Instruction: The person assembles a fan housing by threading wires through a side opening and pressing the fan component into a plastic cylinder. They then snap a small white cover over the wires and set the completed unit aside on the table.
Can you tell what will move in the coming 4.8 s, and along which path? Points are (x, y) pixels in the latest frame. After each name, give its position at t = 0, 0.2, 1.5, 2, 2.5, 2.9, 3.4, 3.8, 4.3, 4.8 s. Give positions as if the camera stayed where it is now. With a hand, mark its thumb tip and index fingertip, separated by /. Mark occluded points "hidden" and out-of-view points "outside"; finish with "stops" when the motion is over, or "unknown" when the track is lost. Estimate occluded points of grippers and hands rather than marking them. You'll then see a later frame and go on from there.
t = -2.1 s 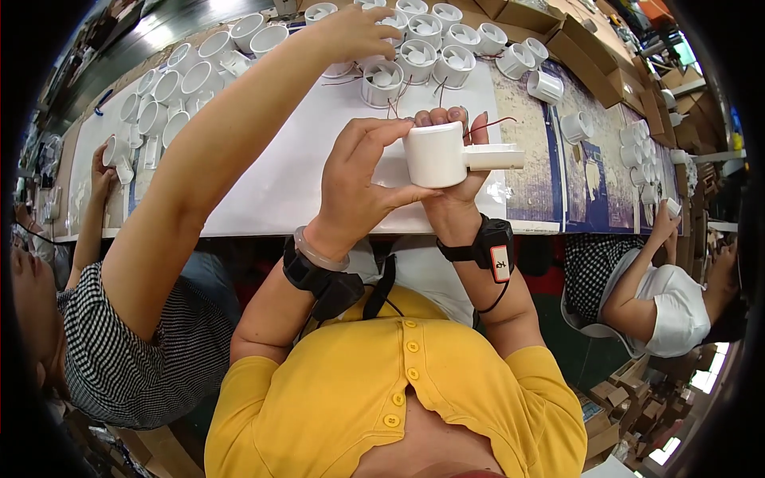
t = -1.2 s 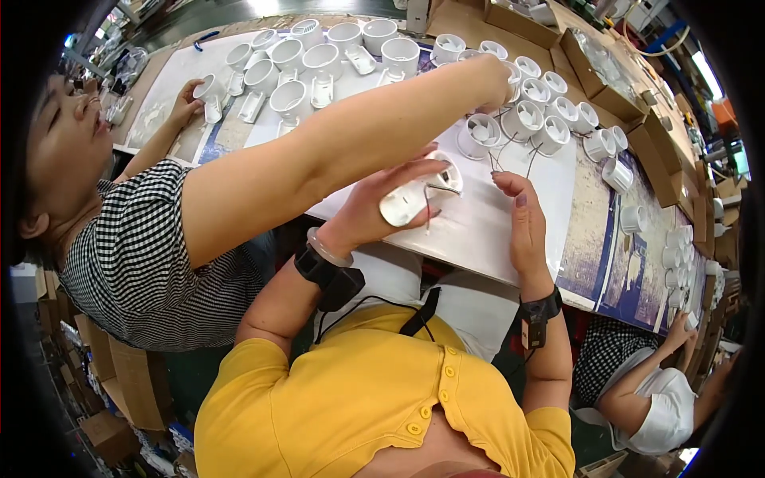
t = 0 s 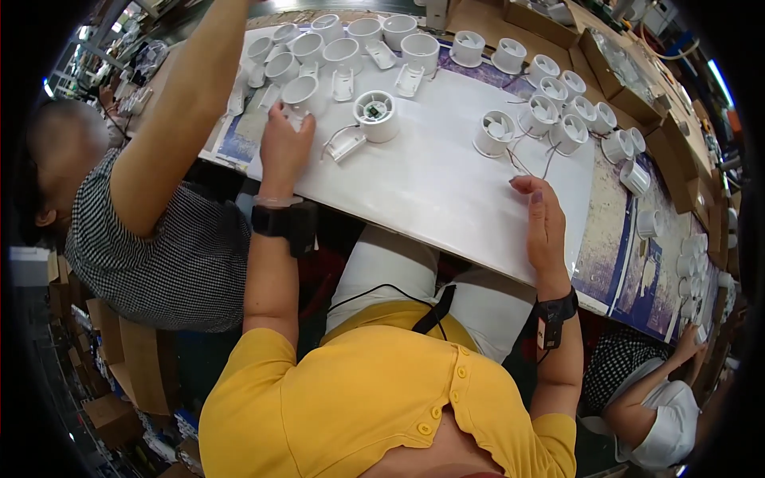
white cylindrical fan housing with handle: (302, 96) (315, 106) (401, 181) (459, 138) (450, 152) (455, 155) (458, 157) (447, 152) (470, 166) (502, 169)
white fan component with wires: hidden hidden hidden hidden hidden (659, 218) (659, 218) (659, 218) (618, 192) (545, 146)
white fan component with wires: (494, 133) (494, 133) (601, 184) (546, 154) stops
white fan component with wires: (635, 178) (635, 178) (635, 178) (629, 181) (490, 104) stops
white fan component with wires: (618, 146) (618, 146) (618, 146) (618, 146) (621, 141) (613, 147) (554, 121) (549, 113) stops
white fan component with wires: hidden hidden hidden (545, 93) (545, 93) (545, 93) (486, 122) (464, 68) stops
white fan component with wires: hidden hidden (579, 110) (579, 110) (579, 110) (579, 110) (521, 95) (521, 85) stops
white fan component with wires: (602, 118) (602, 118) (602, 118) (602, 118) (602, 118) (602, 118) (543, 89) stops
white fan component with wires: (633, 141) (633, 141) (633, 141) (633, 141) (635, 137) (619, 127) (552, 65) (557, 75) stops
left hand: (308, 120)/(276, 107) (510, 121)/(537, 129) (492, 136)/(501, 132) (438, 164)/(436, 138) (431, 184)/(433, 150) (437, 186)/(437, 151) (441, 187)/(441, 150) (431, 181)/(431, 148) (449, 195)/(454, 158) (476, 198)/(482, 157)
right hand: (533, 191)/(518, 182) (516, 175)/(518, 157) (587, 190)/(608, 178) (612, 185)/(633, 178) (615, 141)/(626, 136) (631, 125)/(620, 123) (557, 89)/(548, 86) (628, 157)/(645, 152) (605, 192)/(619, 171) (515, 156)/(535, 123)

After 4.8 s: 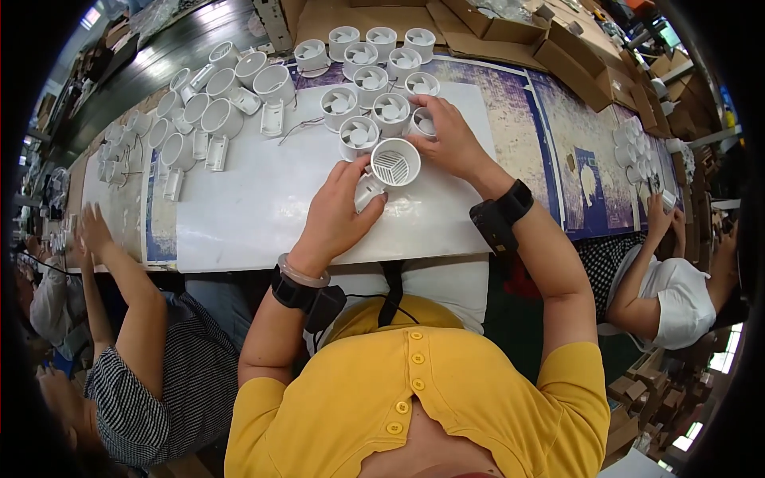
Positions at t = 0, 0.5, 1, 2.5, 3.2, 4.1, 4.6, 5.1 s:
white cylindrical fan housing with handle: (393, 164) (346, 148) (356, 150) (365, 163) (370, 167) (361, 149) stops
white fan component with wires: (424, 124) (402, 142) (447, 146) (436, 126) (437, 127) (420, 151) (420, 172) (418, 183)
left hand: (381, 200)/(372, 159) (343, 181)/(315, 146) (360, 181)/(335, 148) (346, 184)/(350, 160) (347, 183)/(358, 164) (357, 171)/(344, 152) stops
right hand: (406, 140)/(414, 99) (402, 159)/(394, 111) (430, 161)/(439, 130) (423, 148)/(444, 92) (423, 149)/(446, 93) (399, 167)/(432, 128) (396, 174)/(399, 152) (385, 176)/(377, 163)

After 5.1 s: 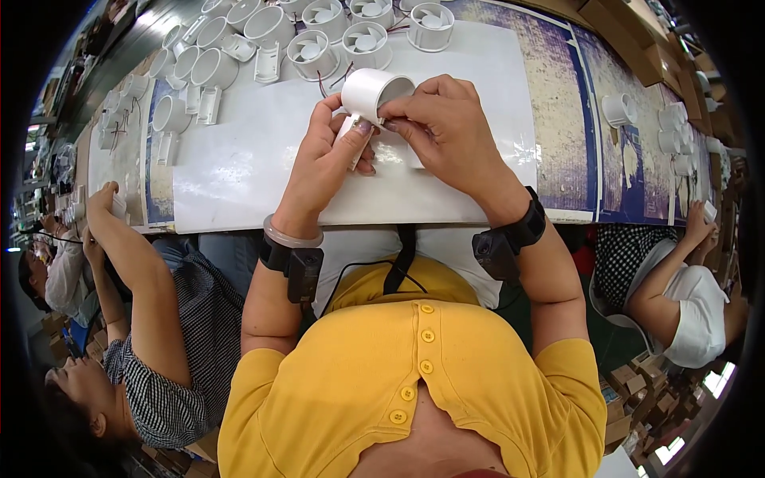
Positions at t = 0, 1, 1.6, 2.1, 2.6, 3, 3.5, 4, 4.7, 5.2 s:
white cylindrical fan housing with handle: (375, 97) (379, 103) (385, 104) (394, 101) (399, 106) (400, 105) (404, 108) (402, 101) (401, 101) (392, 103)
white fan component with wires: (433, 138) (425, 166) stops
left hand: (366, 123)/(356, 100) (368, 134)/(360, 98) (374, 134)/(368, 103) (381, 131)/(374, 104) (383, 137)/(382, 110) (385, 143)/(383, 106) (391, 143)/(388, 110) stops
right hand: (398, 125)/(388, 110) (392, 126)/(389, 116) (397, 135)/(389, 124) (408, 137)/(391, 123) (411, 135)/(394, 125) (408, 143)/(396, 130) (408, 134)/(401, 127) (412, 139)/(401, 128) (414, 143)/(403, 127) (411, 141)/(409, 110)

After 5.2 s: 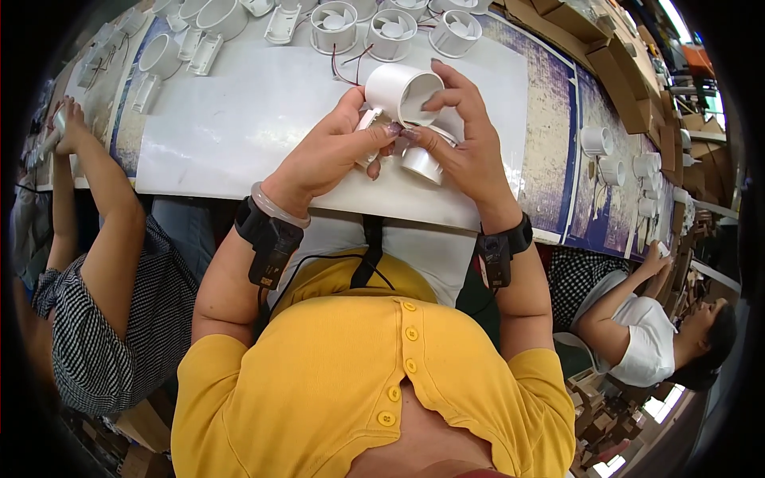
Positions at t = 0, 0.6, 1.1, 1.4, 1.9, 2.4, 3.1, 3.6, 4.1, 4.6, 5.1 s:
white cylindrical fan housing with handle: (402, 94) (394, 88) (391, 87) (391, 86) (411, 111) (404, 107) (414, 104) (419, 100) (411, 103) (409, 104) (413, 122)
white fan component with wires: (426, 160) (441, 129) (446, 118) (456, 117) (463, 105) (433, 91) (427, 85) (432, 82) (423, 84) (420, 89) (431, 98)
left hand: (393, 127)/(391, 102) (391, 122)/(384, 98) (388, 119)/(379, 100) (391, 120)/(380, 99) (407, 129)/(406, 130) (387, 122)/(379, 102) (386, 128)/(386, 121) (386, 123)/(388, 118) (385, 127)/(387, 114) (387, 138)/(384, 132) (387, 75)/(406, 81)
right hand: (411, 136)/(417, 105) (420, 143)/(437, 93) (423, 132)/(413, 107) (447, 137)/(423, 103) (453, 131)/(442, 90) (422, 107)/(402, 69) (421, 106)/(402, 75) (428, 98)/(410, 69) (417, 101)/(397, 71) (418, 113)/(395, 78) (440, 118)/(408, 80)

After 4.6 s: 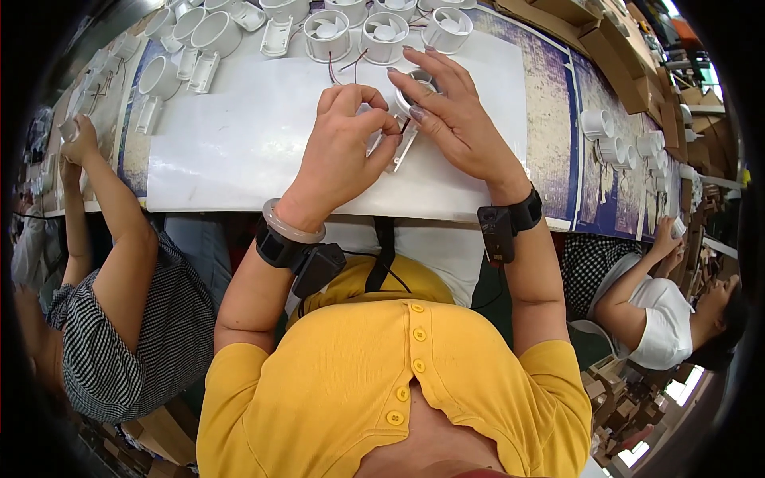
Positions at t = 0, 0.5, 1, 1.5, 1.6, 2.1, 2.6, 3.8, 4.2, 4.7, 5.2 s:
white cylindrical fan housing with handle: (410, 104) (415, 121) (413, 126) (410, 127) (413, 124) (384, 100) (413, 127) (391, 124) (393, 127) (409, 140) (406, 148)
white fan component with wires: (418, 88) (423, 96) (411, 99) (411, 102) (413, 99) (393, 80) (408, 103) (391, 94) (400, 102) (411, 113) hidden
left hand: (391, 139)/(388, 134) (385, 78)/(404, 82) (390, 84)/(414, 90) (391, 84)/(411, 83) (388, 81)/(409, 76) (398, 86)/(379, 55) (425, 131)/(401, 70) (401, 148)/(418, 100) (399, 147)/(415, 99) (423, 169)/(414, 101) (409, 174)/(421, 114)
right hand: (419, 111)/(393, 79) (441, 115)/(406, 81) (429, 101)/(395, 83) (431, 103)/(395, 80) (428, 102)/(401, 79) (412, 133)/(417, 132) (435, 100)/(426, 116) (481, 137)/(452, 113) (455, 105)/(442, 87) (469, 88)/(452, 66) (471, 84)/(450, 64)

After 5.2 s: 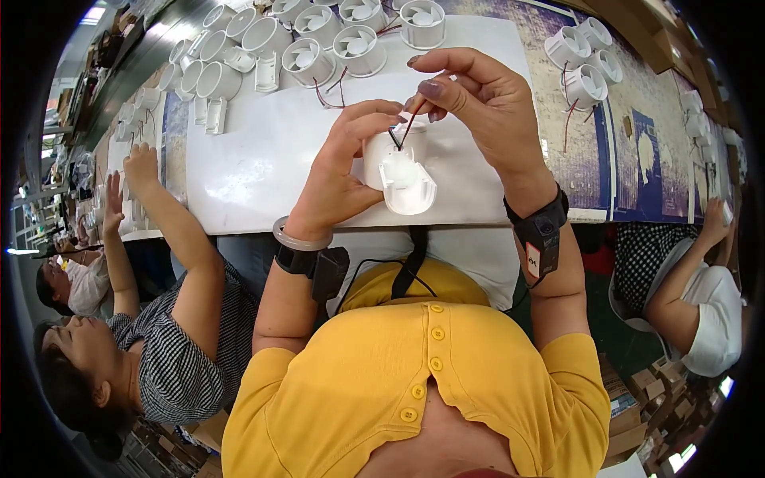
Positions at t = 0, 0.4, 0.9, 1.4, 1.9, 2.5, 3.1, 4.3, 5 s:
white cylindrical fan housing with handle: (397, 158) (400, 148) (404, 155) (404, 142) (414, 149) (419, 145) (422, 148) (401, 138) (407, 131)
left hand: (409, 183)/(400, 122) (422, 190)/(389, 95) (438, 181)/(412, 96) (435, 168)/(391, 100) (437, 182)/(401, 103) (452, 168)/(376, 71) (442, 161)/(376, 78) (440, 157)/(393, 100) (441, 148)/(397, 97)
right hand: (431, 81)/(408, 66) (393, 127)/(377, 115) (393, 127)/(387, 119) (411, 116)/(395, 93) (408, 108)/(401, 103) (406, 102)/(388, 111) (405, 107)/(389, 107) (414, 109)/(400, 111) (417, 97)/(417, 92)

